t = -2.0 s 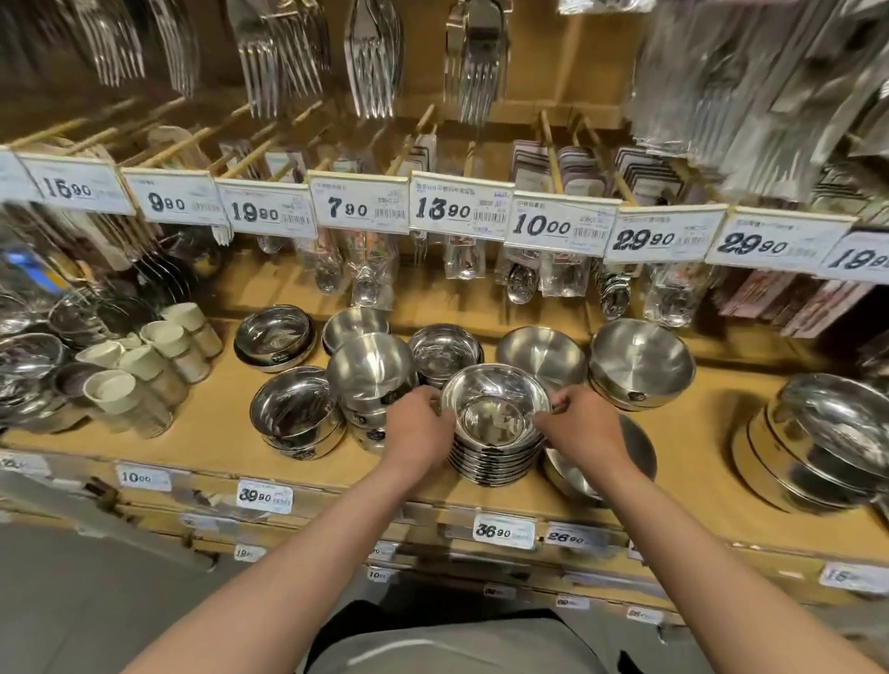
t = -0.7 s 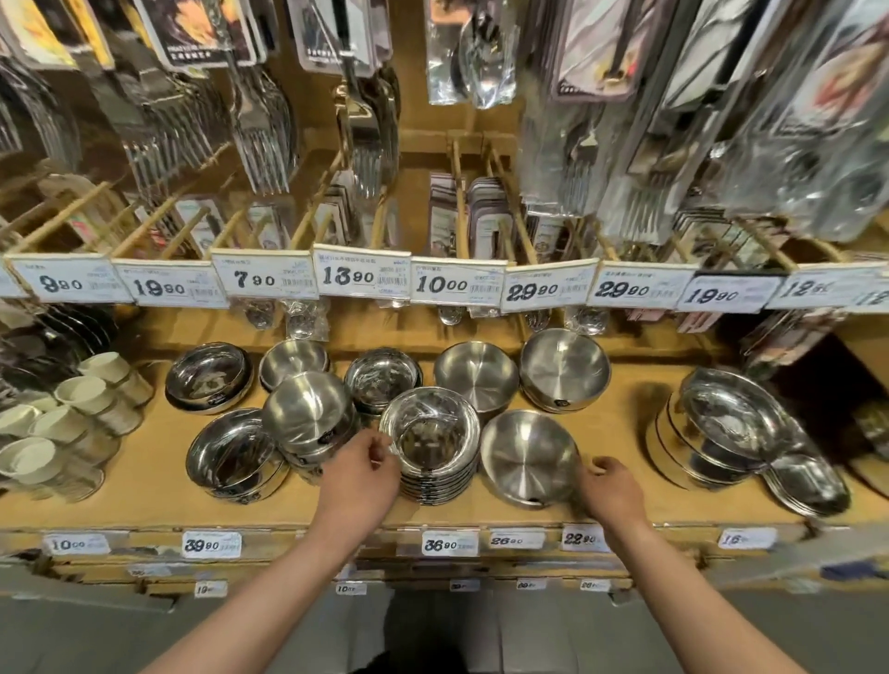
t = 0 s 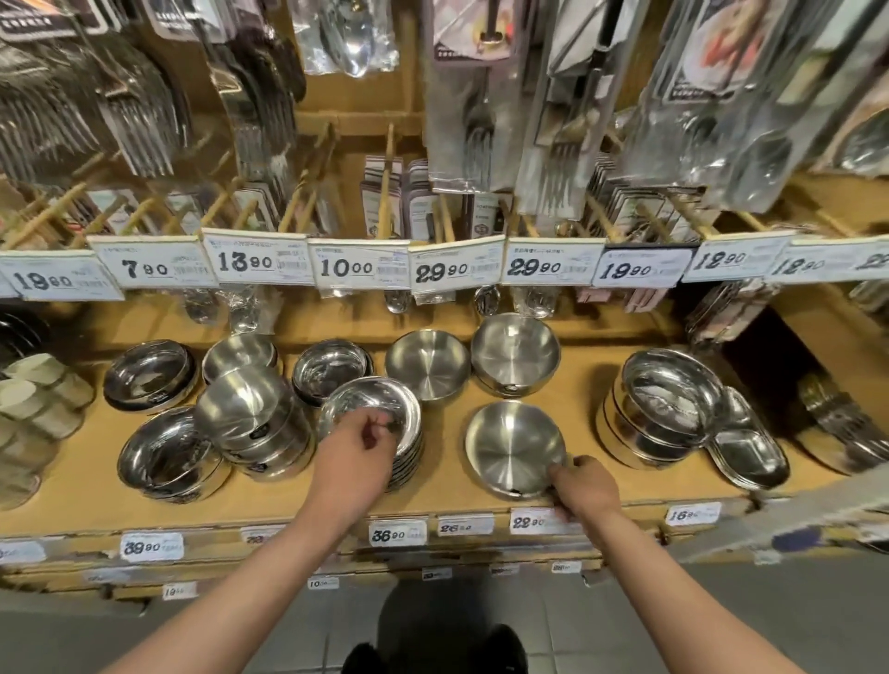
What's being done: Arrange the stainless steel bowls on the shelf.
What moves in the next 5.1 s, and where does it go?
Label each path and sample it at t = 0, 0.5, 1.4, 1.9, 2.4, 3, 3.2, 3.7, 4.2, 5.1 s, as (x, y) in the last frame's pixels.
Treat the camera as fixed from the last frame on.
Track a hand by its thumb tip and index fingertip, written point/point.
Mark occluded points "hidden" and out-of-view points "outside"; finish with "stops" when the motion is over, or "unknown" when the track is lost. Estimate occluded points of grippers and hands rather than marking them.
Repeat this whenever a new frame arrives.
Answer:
wide brushed steel bowl: (514, 447) (514, 481) stops
wide brushed steel bowl: (515, 352) (517, 350) (524, 394) (518, 427) (517, 437) (516, 436) (520, 436) (530, 475) stops
wide brushed steel bowl: (426, 366) (426, 366) (426, 366) (431, 365) (438, 379) (456, 354) (466, 360) (523, 411) (515, 418) (516, 420)
left hand: (384, 426)/(392, 420) (426, 435)/(437, 424) (406, 344)/(409, 346) (423, 344)/(414, 344) (404, 357)/(406, 340) (409, 352)/(411, 350) (413, 362)/(418, 362) (462, 421)/(471, 421) (466, 419)/(475, 421) (480, 425)/(467, 407)
right hand: (546, 465)/(556, 478) (541, 364)/(558, 369) (550, 412)/(555, 408) (554, 449)/(558, 442) (553, 457)/(553, 450) (551, 457)/(556, 452) (563, 441)/(563, 449) (566, 407)/(560, 408) (562, 424)/(558, 423) (557, 425)/(560, 413)

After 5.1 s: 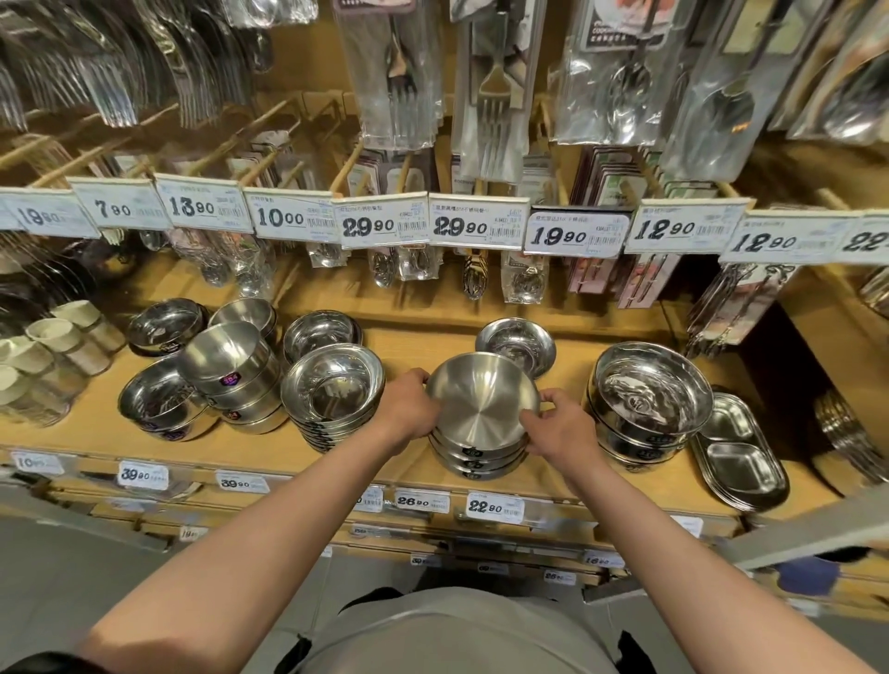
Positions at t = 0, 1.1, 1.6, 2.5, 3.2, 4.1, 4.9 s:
shiny wide-rimmed steel bowl: (515, 346) (515, 346) (515, 346) (515, 346) (515, 346) (513, 345) (522, 329)
left hand: (439, 400)/(433, 382) (431, 397)/(433, 381) (424, 398)/(429, 386) (437, 382)/(421, 375) (433, 391)/(441, 401) (410, 328)/(416, 337) (394, 321)/(400, 330)
right hand: (519, 409)/(526, 399) (522, 415)/(526, 399) (524, 415)/(525, 402) (523, 388)/(523, 397) (534, 388)/(518, 395) (529, 355)/(546, 356) (549, 344)/(547, 349)

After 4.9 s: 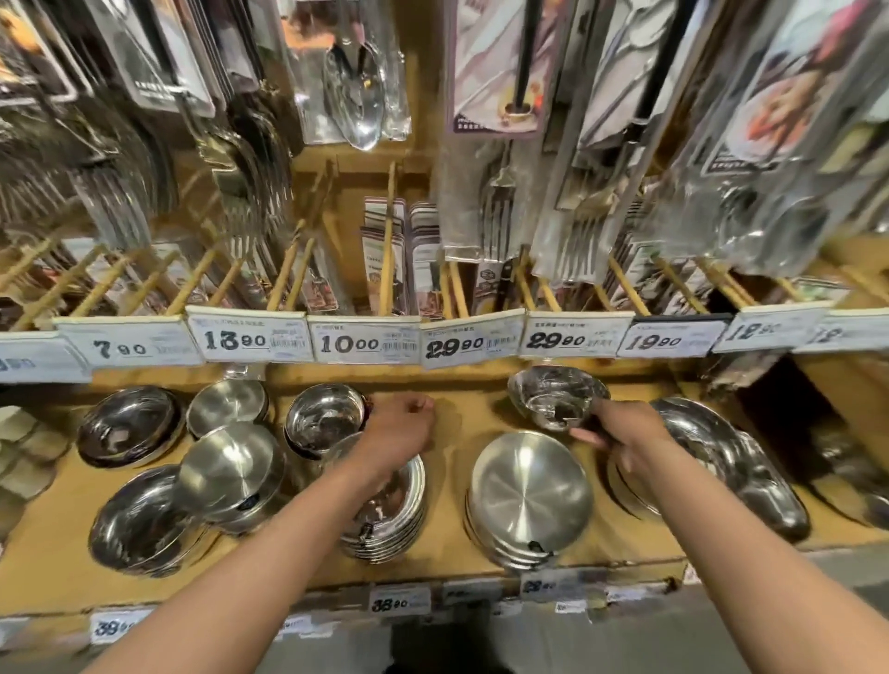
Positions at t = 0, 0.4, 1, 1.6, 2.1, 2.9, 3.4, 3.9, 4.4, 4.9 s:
shiny wide-rimmed steel bowl: (557, 395) (570, 413) (341, 537) (11, 518) (49, 500) outside (7, 564) outside outside outside
left hand: (433, 407)/(443, 418) (474, 430)/(485, 432) (293, 576)/(288, 561) outside outside outside outside/(3, 575) outside (84, 541)/(78, 552) (90, 534)/(76, 537)
right hand: (586, 409)/(584, 413) (605, 431)/(604, 431) (386, 555)/(400, 530) (252, 472)/(248, 472) (194, 582)/(192, 570) (167, 586)/(167, 576) (166, 578)/(166, 579) (166, 528)/(170, 535) (155, 540)/(171, 561) (167, 527)/(171, 557)

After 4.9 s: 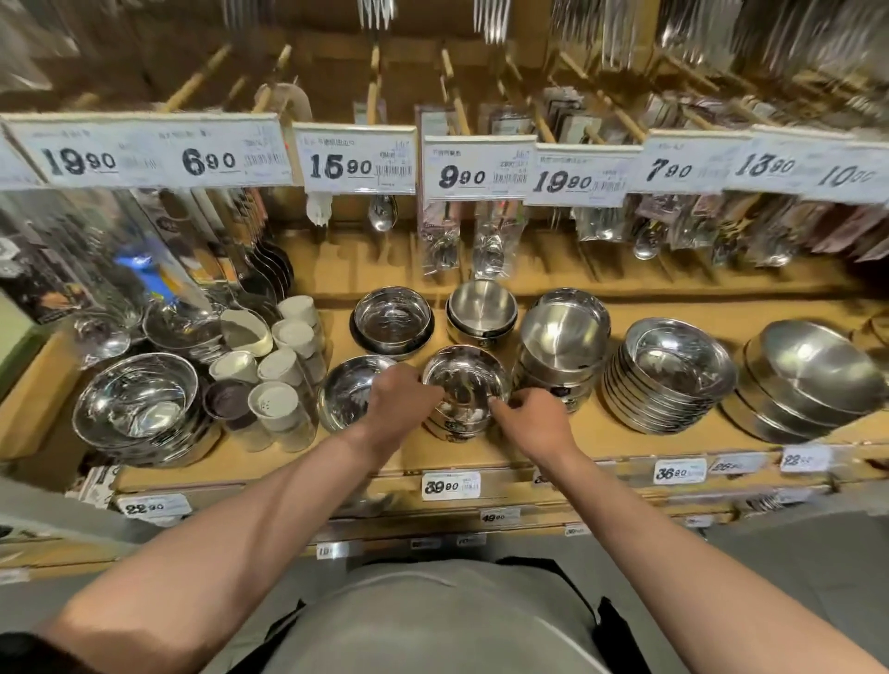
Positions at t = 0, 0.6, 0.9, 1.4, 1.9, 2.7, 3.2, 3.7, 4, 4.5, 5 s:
shiny wide-rimmed steel bowl: (356, 392) (356, 392) (356, 392) (356, 392) (356, 392) (356, 392) (363, 394) (364, 398) (363, 387) (459, 322) (699, 317)
left hand: (434, 399)/(429, 399) (430, 397)/(421, 406) (429, 385)/(419, 393) (467, 355)/(461, 350) (431, 366)/(432, 364) (354, 421)/(360, 425) (358, 433)/(353, 415) (343, 436)/(341, 431) (351, 416)/(340, 409) (439, 355)/(440, 354) (673, 348)/(669, 349)
right hand: (492, 396)/(503, 421) (497, 395)/(500, 413) (525, 395)/(521, 419) (606, 423)/(606, 431) (605, 413)/(598, 422) (576, 437)/(567, 444) (567, 442)/(556, 450) (570, 454)/(556, 458) (562, 451)/(550, 454) (609, 408)/(591, 410) (754, 326)/(751, 322)

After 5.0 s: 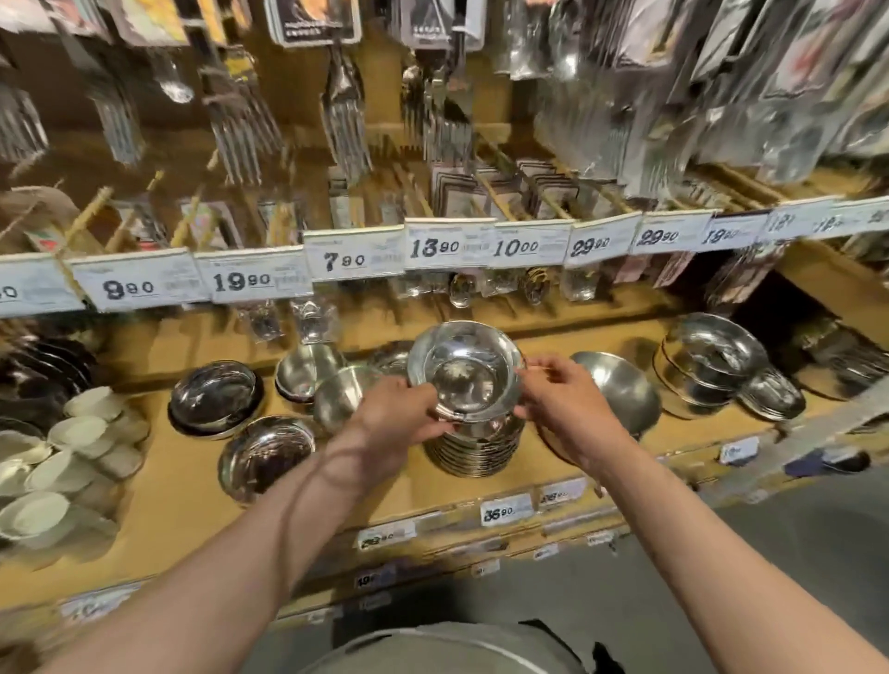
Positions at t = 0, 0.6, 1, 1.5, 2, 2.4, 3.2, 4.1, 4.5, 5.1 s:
shiny wide-rimmed steel bowl: (465, 370) (485, 394) (481, 396) (484, 398) (477, 401) stops
small shiny steel bowl: (393, 357) (393, 357) (393, 357) (393, 357) (393, 357) (411, 367) (535, 315) (660, 338) (549, 335) (304, 398)
shiny wide-rimmed steel bowl: hidden (415, 375) (415, 375) (415, 375) (415, 375) (409, 380) (531, 329) (648, 358) (535, 363) (139, 420)
left hand: (438, 405)/(443, 403) (443, 403)/(445, 412) (440, 407)/(436, 416) (448, 402)/(447, 405) (347, 340)/(353, 343) (339, 346)/(350, 344) (437, 316)/(448, 307) (621, 327)/(632, 343) (490, 337)/(504, 345) (84, 432)/(122, 414)
right hand: (509, 374)/(514, 368) (518, 400)/(522, 387) (526, 396)/(519, 397) (523, 381)/(520, 383) (434, 350)/(444, 356) (429, 365)/(439, 368) (556, 318)/(558, 319) (682, 362)/(677, 370) (577, 337)/(563, 319) (354, 386)/(347, 380)

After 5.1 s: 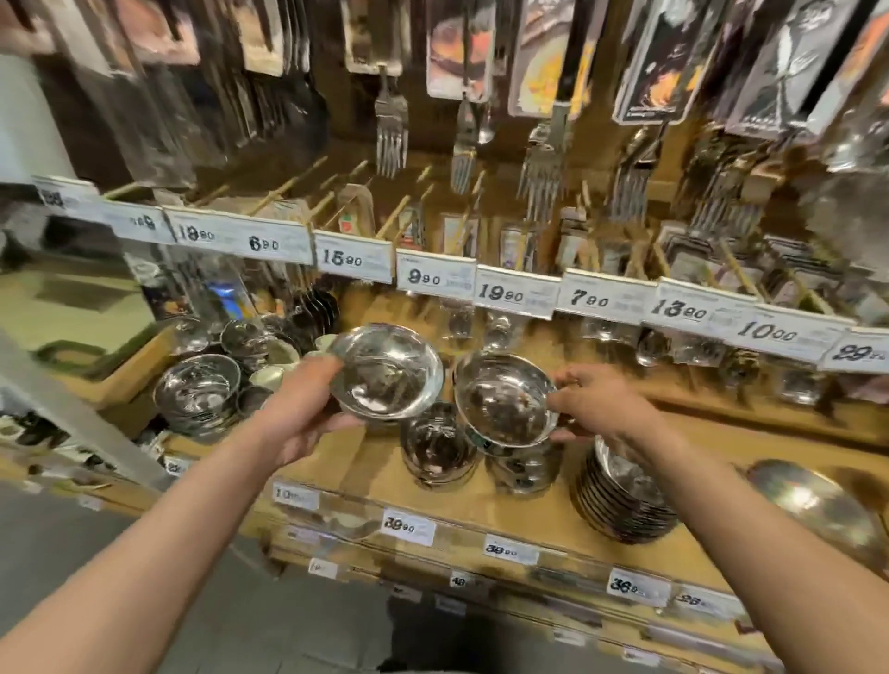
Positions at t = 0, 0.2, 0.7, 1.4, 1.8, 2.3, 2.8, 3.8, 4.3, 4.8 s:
small shiny steel bowl: (506, 400) (451, 405) (431, 421) (432, 429) (439, 436) stops
shiny wide-rimmed steel bowl: (385, 371) (343, 366) (349, 381) (367, 378) (380, 377) (531, 397) (674, 441) (656, 456) stops
left hand: (353, 366)/(376, 363) (306, 359)/(331, 355) (311, 376)/(331, 378) (334, 379)/(352, 383) (347, 376)/(368, 374) (503, 397)/(509, 404) (647, 408)/(647, 421) (608, 441)/(609, 445) (612, 441)/(604, 424) (764, 546)/(773, 540)
right hand: (543, 406)/(540, 398) (491, 396)/(482, 396) (469, 405)/(455, 382) (468, 410)/(458, 401) (471, 395)/(470, 388) (602, 385)/(587, 397) (717, 461)/(718, 449) (702, 468)/(692, 449) (726, 465)/(724, 449) outside

